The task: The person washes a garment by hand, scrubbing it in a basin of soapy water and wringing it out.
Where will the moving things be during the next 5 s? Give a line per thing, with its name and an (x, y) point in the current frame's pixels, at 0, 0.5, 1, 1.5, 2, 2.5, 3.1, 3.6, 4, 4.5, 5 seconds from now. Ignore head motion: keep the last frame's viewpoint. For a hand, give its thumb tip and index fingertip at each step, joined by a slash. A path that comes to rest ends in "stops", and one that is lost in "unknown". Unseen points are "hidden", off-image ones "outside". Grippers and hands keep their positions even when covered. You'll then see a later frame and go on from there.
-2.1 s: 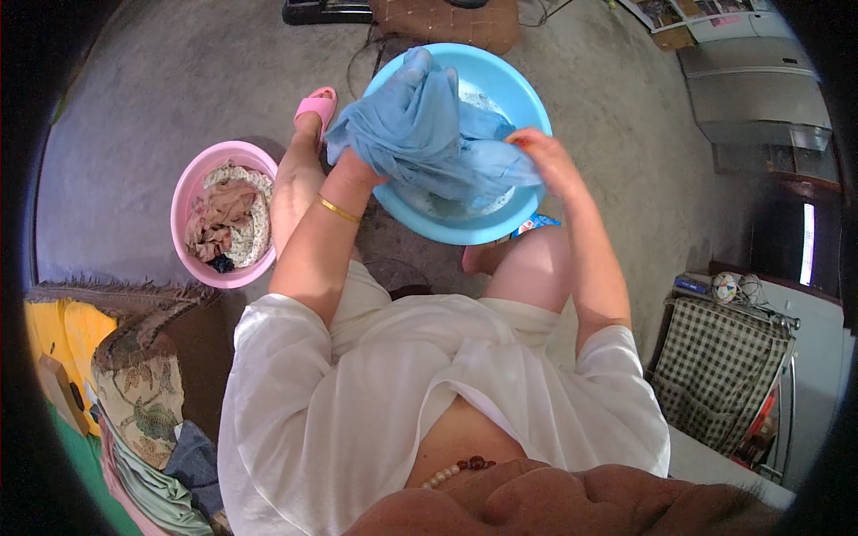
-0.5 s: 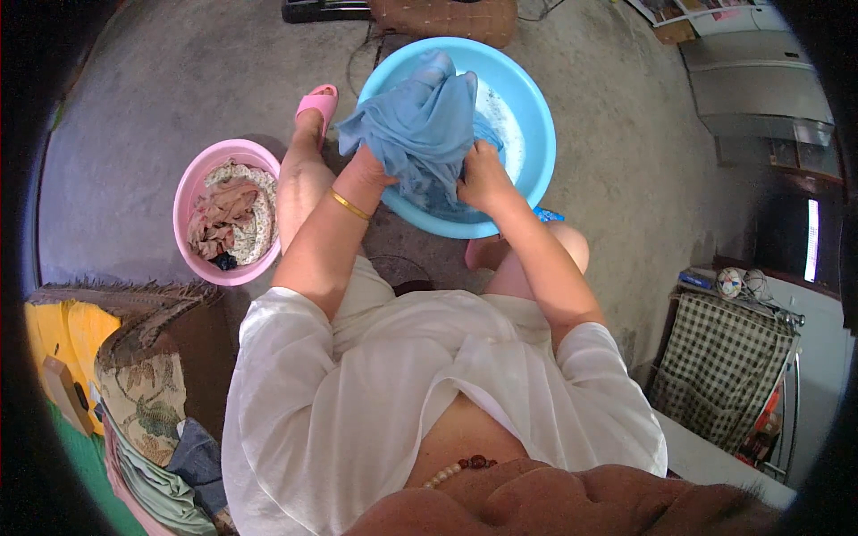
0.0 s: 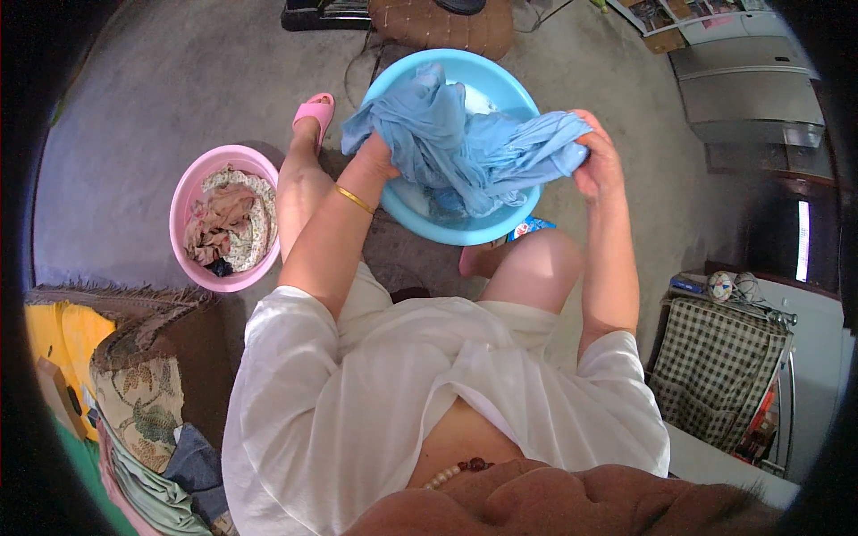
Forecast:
light blue garment: (456, 147) (454, 139) (487, 159) (522, 163) (521, 169) (544, 175) (464, 172) (452, 145) (457, 148) (483, 164) (500, 145)
left hand: (412, 106)/(427, 105) (418, 111)/(430, 114) (433, 173)/(421, 189) (421, 148)/(416, 149) (470, 135)/(482, 123) (574, 124)/(578, 116) (484, 123)/(474, 126) (445, 214)/(432, 198) (453, 209)/(438, 180) (460, 114)/(456, 109) (489, 65)/(488, 52)
right hand: (577, 135)/(567, 114) (565, 158)/(565, 161) (588, 120)/(583, 119) (601, 120)/(598, 120) (600, 160)/(591, 140) (588, 112)/(580, 83) (492, 191)/(483, 170) (458, 218)/(452, 209) (486, 164)/(482, 160) (518, 159)/(524, 144) (555, 136)/(547, 135)

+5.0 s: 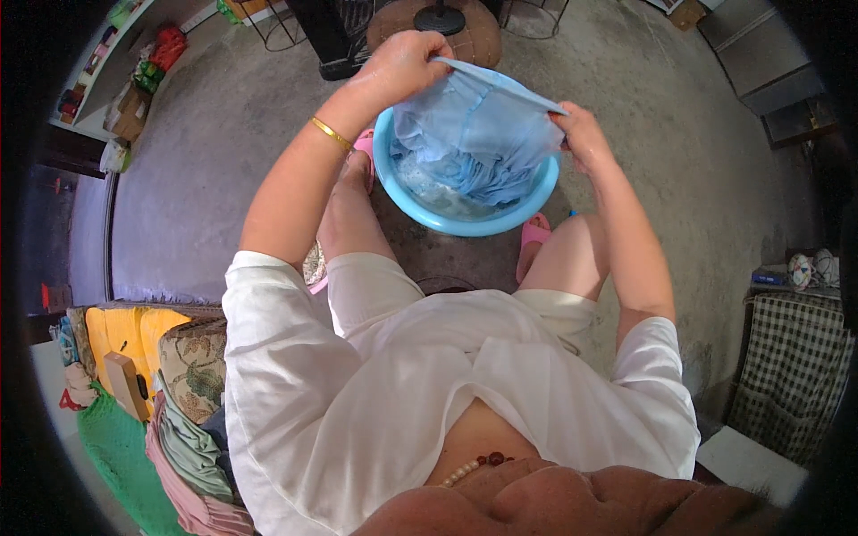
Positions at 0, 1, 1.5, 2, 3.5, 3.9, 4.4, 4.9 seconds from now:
light blue garment: (475, 131) (483, 95) (498, 93) (472, 103) (500, 110) (494, 105) (503, 142) (521, 153)
left hand: (444, 68)/(443, 58) (413, 42)/(414, 40) outside (465, 25)/(481, 20) (512, 53)/(519, 45) (541, 30)/(551, 28) (514, 62)/(514, 66) (481, 169)/(485, 159)
right hand: (551, 117)/(545, 119) outside outside (502, 36)/(490, 9) (510, 9)/(494, 14) (528, 78)/(513, 51) (599, 108)/(576, 94) (623, 129)/(597, 120)

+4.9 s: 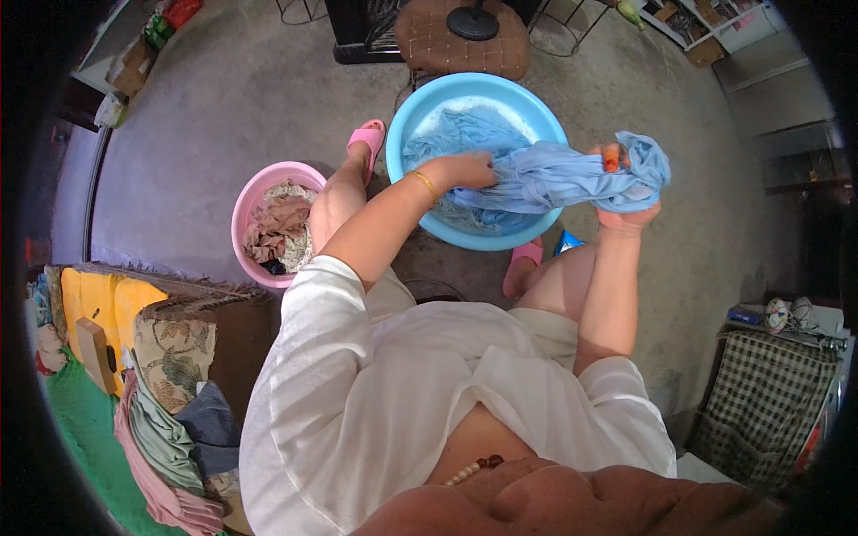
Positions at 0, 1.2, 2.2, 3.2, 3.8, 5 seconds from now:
light blue garment: (543, 177) (565, 174) (574, 120) (516, 147) (478, 162) (464, 145)
left hand: (491, 182)/(494, 171) (552, 178)/(558, 161) (643, 19)/(654, 18) (595, 64)/(605, 37) (476, 98)/(478, 86) (447, 82)/(459, 86)
right hand: (647, 173)/(624, 160) (654, 180)/(617, 132) (620, 113)/(610, 61) (575, 30)/(568, 29) (539, 146)/(538, 138) (532, 93)/(525, 79)

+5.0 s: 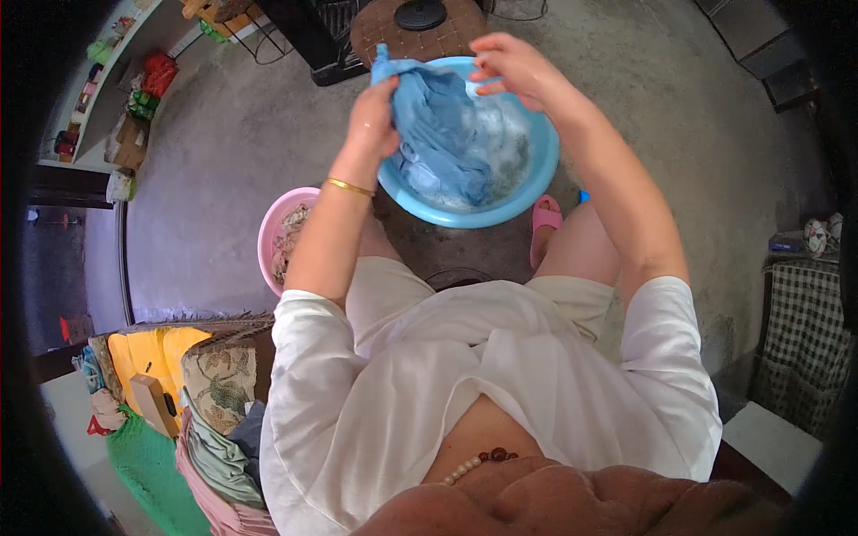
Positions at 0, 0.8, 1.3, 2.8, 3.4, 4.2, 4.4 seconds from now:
light blue garment: (436, 131) (445, 141) (478, 110) (462, 97) (457, 137) (469, 151) (472, 149)
left hand: (399, 78)/(413, 78) (408, 108)/(396, 105) (458, 106)/(463, 69) (437, 30)/(459, 27) (453, 163)/(451, 123) (451, 157)/(450, 162) (449, 151)/(450, 152)
right hand: (480, 62)/(471, 51) (496, 103)/(493, 97) (504, 17)/(492, 0) (508, 101)/(502, 89) (472, 167)/(476, 138) (469, 150)/(477, 140) (466, 139)/(474, 128)

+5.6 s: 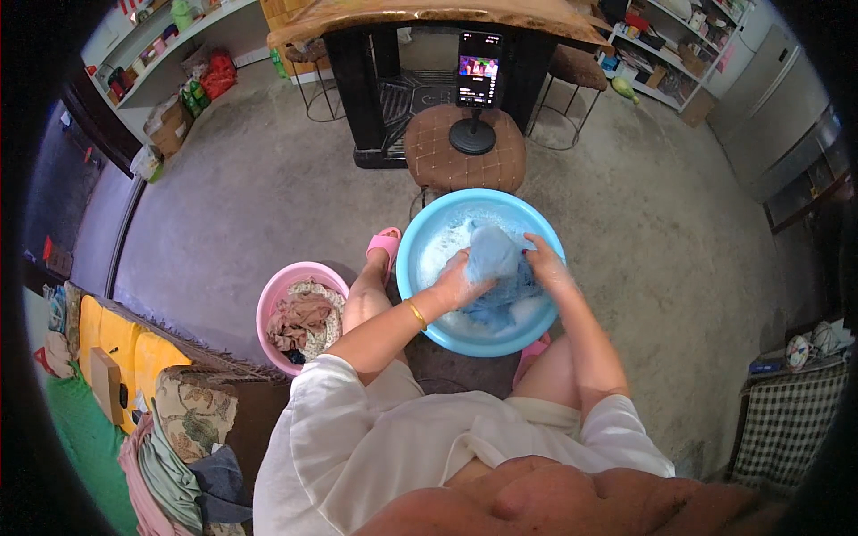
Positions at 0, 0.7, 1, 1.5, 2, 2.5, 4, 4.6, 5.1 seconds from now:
light blue garment: (496, 268) (489, 278) (489, 279) (486, 271) (485, 262) (498, 245) (497, 237) (489, 266) (492, 261)
left hand: (489, 278)/(491, 261) (476, 309)/(485, 292) (467, 304)/(469, 302) (471, 290)/(468, 291) (496, 263)/(497, 251) (530, 220)/(522, 211) (480, 205)/(500, 202) (473, 247)/(506, 277) (472, 248)/(495, 240)
right hand: (526, 256)/(524, 236) (474, 291)/(477, 270) (471, 271)/(474, 256) (475, 262)/(480, 243) (492, 276)/(492, 252) (503, 261)/(498, 244) (531, 235)/(535, 218) (508, 260)/(489, 252) (497, 289)/(495, 261)

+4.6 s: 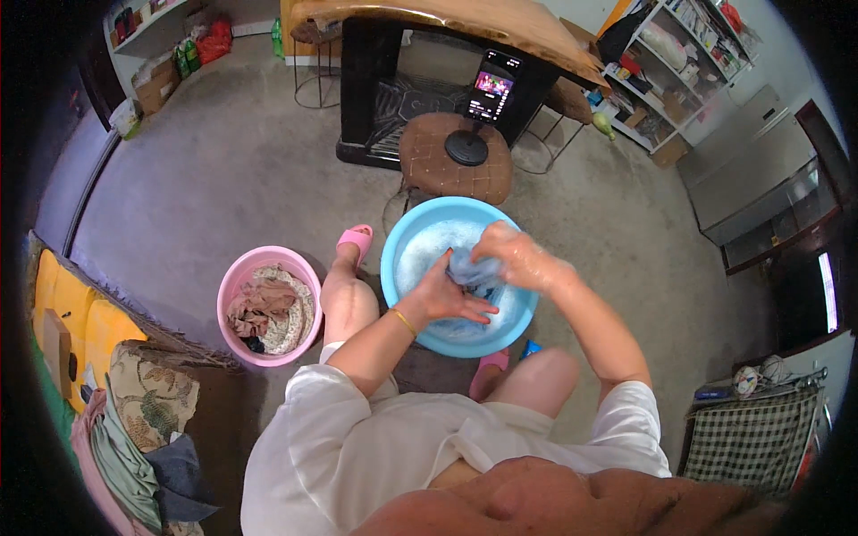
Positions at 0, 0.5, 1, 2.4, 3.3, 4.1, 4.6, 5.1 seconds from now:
light blue garment: (473, 271) (475, 266) (477, 270) (480, 280) (487, 275) (486, 278) (487, 282) (479, 278)
left hand: (458, 251)/(483, 283) (453, 252)/(475, 247) (466, 261)/(480, 252) (474, 266)/(491, 265) (482, 260)/(511, 285) (481, 263)/(508, 263) (481, 272)/(505, 269) (479, 262)/(502, 264)
right hand: (495, 266)/(480, 256) (481, 292)/(482, 266) (504, 290)/(506, 268) (495, 309)/(485, 305) (504, 307)/(506, 290) (505, 312)/(502, 305) (505, 312)/(502, 319) (500, 303)/(488, 310)

